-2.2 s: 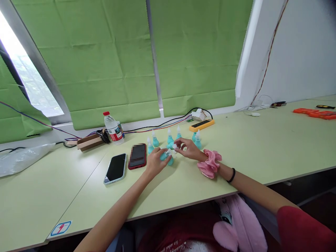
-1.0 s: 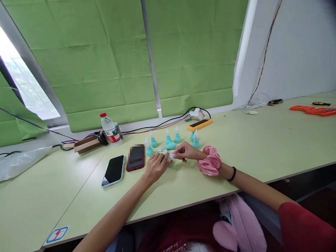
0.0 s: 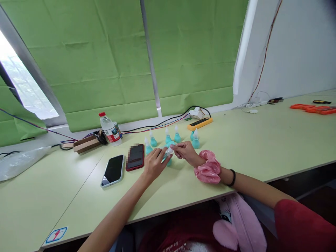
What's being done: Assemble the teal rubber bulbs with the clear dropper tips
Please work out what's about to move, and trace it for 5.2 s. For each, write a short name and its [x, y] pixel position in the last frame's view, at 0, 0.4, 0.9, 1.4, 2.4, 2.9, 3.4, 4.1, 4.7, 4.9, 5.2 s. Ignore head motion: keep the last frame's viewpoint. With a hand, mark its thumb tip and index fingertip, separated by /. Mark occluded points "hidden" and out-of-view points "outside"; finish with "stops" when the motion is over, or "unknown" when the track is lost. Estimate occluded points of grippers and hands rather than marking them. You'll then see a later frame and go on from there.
teal rubber bulb: [165, 156] [185, 141] [187, 147] stops
clear dropper tip: [170, 150] [186, 134] [187, 139] stops
teal rubber bulb: [169, 162] [167, 158] [159, 155] [153, 152] [151, 155] stops
clear dropper tip: hidden [191, 156] [191, 156] hidden hidden [183, 153] [178, 160] [175, 157] [173, 155] [173, 158] [171, 159]
left hand: [169, 157]/[168, 149] [169, 157]/[167, 150] [161, 154]/[159, 150] [158, 154]/[158, 150] [174, 165]/[176, 159] [170, 162]/[173, 157] [171, 163]/[171, 163] [169, 163]/[171, 163] [170, 158]/[170, 158] [169, 157]/[169, 157] [170, 160]/[170, 158]
right hand: [172, 147]/[176, 155] [187, 129]/[185, 131] [183, 134]/[183, 136] [176, 146]/[174, 143] [178, 153]/[171, 152] [188, 159]/[183, 156] [178, 162]/[174, 162] [178, 156]/[181, 155] [177, 157]/[172, 154] [178, 158]/[170, 157] [174, 161]/[169, 160]

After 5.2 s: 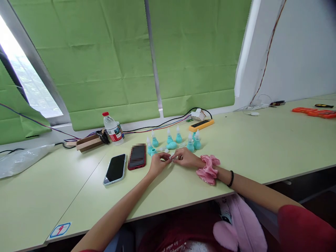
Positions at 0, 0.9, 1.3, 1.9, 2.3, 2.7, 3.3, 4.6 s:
teal rubber bulb: [153, 153] [153, 153] [153, 153] [153, 153] [153, 153] [153, 153] [156, 155] [165, 157]
left hand: [172, 160]/[171, 158] [172, 160]/[172, 158] [172, 158]/[173, 156] [171, 161]/[174, 151] [171, 154]/[173, 154] [174, 158]/[175, 163] [165, 152]/[165, 150] [165, 161]/[168, 154]
right hand: [175, 161]/[170, 159] [174, 161]/[171, 156] [173, 160]/[173, 155] [174, 157]/[174, 151] stops

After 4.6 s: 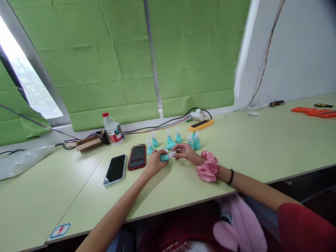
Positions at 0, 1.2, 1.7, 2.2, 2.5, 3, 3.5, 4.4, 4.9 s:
teal rubber bulb: [164, 157] [165, 161] [169, 163] [171, 161] [161, 154] [163, 158] [163, 157] [164, 162] [165, 162]
left hand: [165, 161]/[168, 154] [172, 162]/[171, 157] [173, 164]/[173, 159] [173, 162]/[173, 158] [166, 154]/[164, 151] [168, 157]/[167, 153] [169, 155]/[168, 160] [171, 161]/[170, 156] [171, 160]/[170, 156]

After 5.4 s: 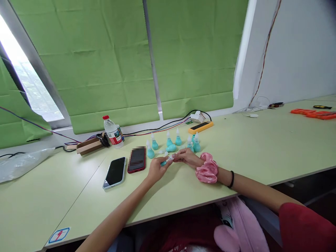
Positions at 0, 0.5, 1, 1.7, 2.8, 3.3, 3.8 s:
teal rubber bulb: [164, 163] [166, 167] [166, 166] [197, 145] [206, 144] stops
clear dropper tip: [170, 159] [172, 163] [171, 161] [198, 135] [207, 136] stops
left hand: [172, 161]/[172, 161] [171, 166]/[171, 161] [172, 163]/[171, 159] [172, 164]/[173, 156] [176, 166]/[181, 166] [171, 163]/[174, 161] [169, 163]/[171, 161]
right hand: [174, 157]/[175, 158] [175, 162]/[176, 163] [174, 158]/[175, 160] [200, 127]/[200, 132] [176, 154]/[168, 144] [175, 157]/[173, 147] unknown

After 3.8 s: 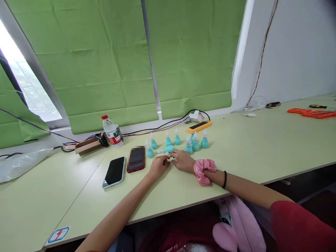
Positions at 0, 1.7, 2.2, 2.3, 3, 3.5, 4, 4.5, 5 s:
left hand: [168, 163]/[170, 160] [169, 162]/[172, 159] [169, 163]/[172, 157] [169, 163]/[172, 157] [169, 165]/[171, 159] [169, 163]/[170, 157] [169, 158]/[167, 167] [167, 156]/[165, 162] [171, 160]/[168, 161]

